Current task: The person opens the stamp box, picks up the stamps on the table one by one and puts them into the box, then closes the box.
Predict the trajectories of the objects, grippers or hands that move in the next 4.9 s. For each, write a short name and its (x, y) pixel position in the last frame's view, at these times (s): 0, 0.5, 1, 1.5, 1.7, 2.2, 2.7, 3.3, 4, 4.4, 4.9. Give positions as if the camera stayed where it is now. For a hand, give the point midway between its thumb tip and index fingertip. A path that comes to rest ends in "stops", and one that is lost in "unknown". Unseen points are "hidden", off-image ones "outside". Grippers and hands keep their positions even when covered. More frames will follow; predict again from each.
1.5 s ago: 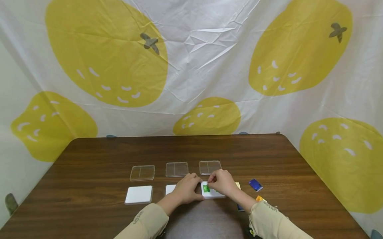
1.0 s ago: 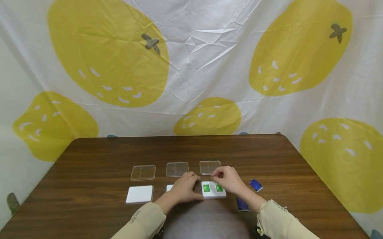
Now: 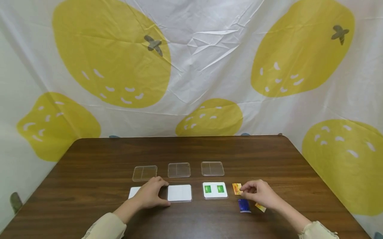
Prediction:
dark blue stamp: (244, 206) (244, 205) (244, 204) (245, 204) (245, 205) (241, 204) (218, 199) (189, 191) (185, 191) stops
right hand: (240, 189) (243, 197) (244, 198) (245, 195) (245, 195) (244, 193) (222, 188) (195, 181) (190, 181) stops

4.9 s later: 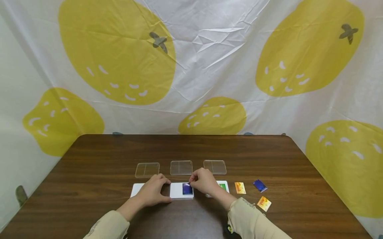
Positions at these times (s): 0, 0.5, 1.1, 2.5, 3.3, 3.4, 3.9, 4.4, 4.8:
right hand: (193, 180) (193, 180) (210, 170) (258, 179) stops

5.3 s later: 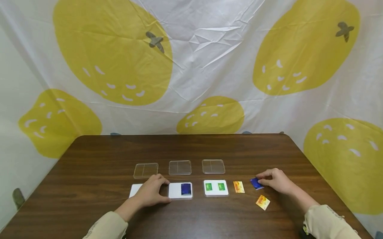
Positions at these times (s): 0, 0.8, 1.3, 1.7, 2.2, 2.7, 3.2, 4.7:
dark blue stamp: (257, 183) (256, 183) (256, 182) (256, 181) (256, 182) (254, 180) (247, 177) (189, 181)
right hand: (255, 176) (255, 178) (256, 177) (255, 175) (256, 174) (256, 171) (249, 169) (196, 172)

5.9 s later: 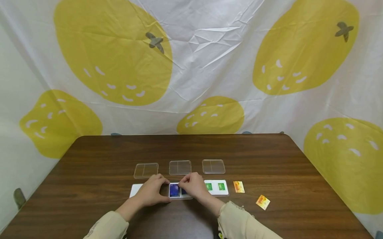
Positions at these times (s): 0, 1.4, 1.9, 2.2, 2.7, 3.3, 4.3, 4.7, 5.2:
yellow-orange stamp: (239, 187) (239, 187) (239, 187) (239, 187) (239, 187) (239, 187) (240, 188) (240, 186) (232, 181)
left hand: (174, 188) (174, 188) (174, 188) (174, 188) (155, 181) (140, 189) stops
right hand: (183, 181) (184, 181) (183, 179) (188, 175) (224, 176) (241, 180) (242, 181) (243, 177) (236, 172)

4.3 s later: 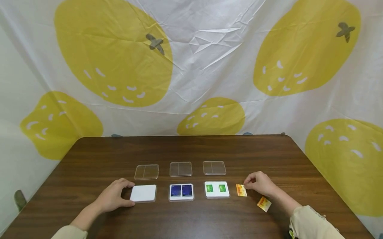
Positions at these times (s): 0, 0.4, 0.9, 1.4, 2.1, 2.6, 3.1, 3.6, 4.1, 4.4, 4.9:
yellow-orange stamp: (241, 190) (241, 187) (233, 182) (200, 182) (156, 188) (148, 189) stops
right hand: (243, 182) (244, 179) (237, 173) (205, 174) (165, 180) (159, 182) (160, 183) (159, 182) (177, 174) (212, 174) (258, 190)

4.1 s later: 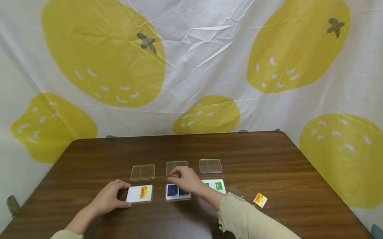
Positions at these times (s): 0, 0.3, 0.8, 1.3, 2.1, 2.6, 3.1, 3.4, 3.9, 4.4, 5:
yellow-orange stamp: (260, 200) (260, 200) (260, 200) (260, 199) (260, 199) (255, 196) stops
right hand: (173, 174) (208, 173) (255, 187) (259, 197) (258, 197) (254, 193) (257, 190) (257, 192) (255, 192) stops

